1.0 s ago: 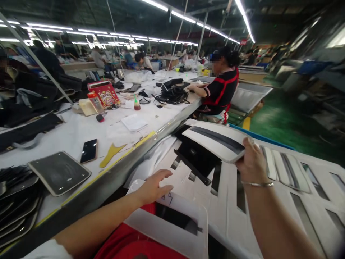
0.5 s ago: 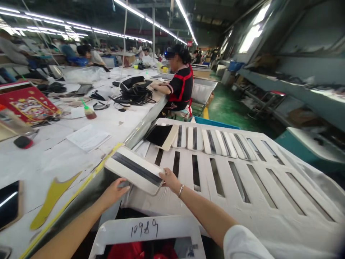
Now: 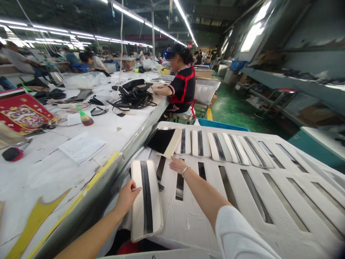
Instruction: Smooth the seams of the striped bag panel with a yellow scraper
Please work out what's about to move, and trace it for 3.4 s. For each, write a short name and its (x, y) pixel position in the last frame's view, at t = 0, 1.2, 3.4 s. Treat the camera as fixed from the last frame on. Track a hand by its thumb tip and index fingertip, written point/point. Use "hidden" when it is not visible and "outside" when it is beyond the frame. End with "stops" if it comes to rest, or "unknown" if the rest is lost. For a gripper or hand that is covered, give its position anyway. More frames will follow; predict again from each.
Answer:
white striped bag panel with black lining: (146, 198) (136, 207) (136, 207)
white striped bag panel with black lining: (166, 141) (155, 147) (163, 162)
white striped bag panel with black lining: (183, 142) (183, 142) (198, 158)
left hand: (140, 187)/(133, 191) (152, 154)/(151, 155) (180, 161)/(172, 158)
right hand: (170, 157)/(168, 161) (147, 169)/(149, 169) (224, 145)/(214, 156)

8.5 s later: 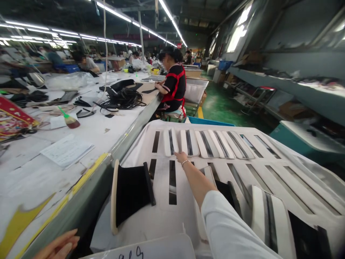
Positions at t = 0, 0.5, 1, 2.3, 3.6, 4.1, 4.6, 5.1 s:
white striped bag panel with black lining: (171, 142) (175, 136) (168, 133) (172, 131) (167, 140) (180, 155) (185, 182) (183, 152)

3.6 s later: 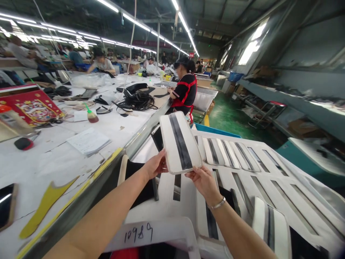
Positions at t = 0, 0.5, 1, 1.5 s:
white striped bag panel with black lining: (180, 142) (190, 158) (193, 183) (192, 156)
left hand: (165, 148)/(172, 157) (195, 169)/(193, 168) (187, 183)/(185, 179) (194, 166)/(179, 150)
right hand: (192, 168)/(191, 168) (214, 187)/(204, 189) (212, 219)/(205, 206) (188, 180)/(188, 180)

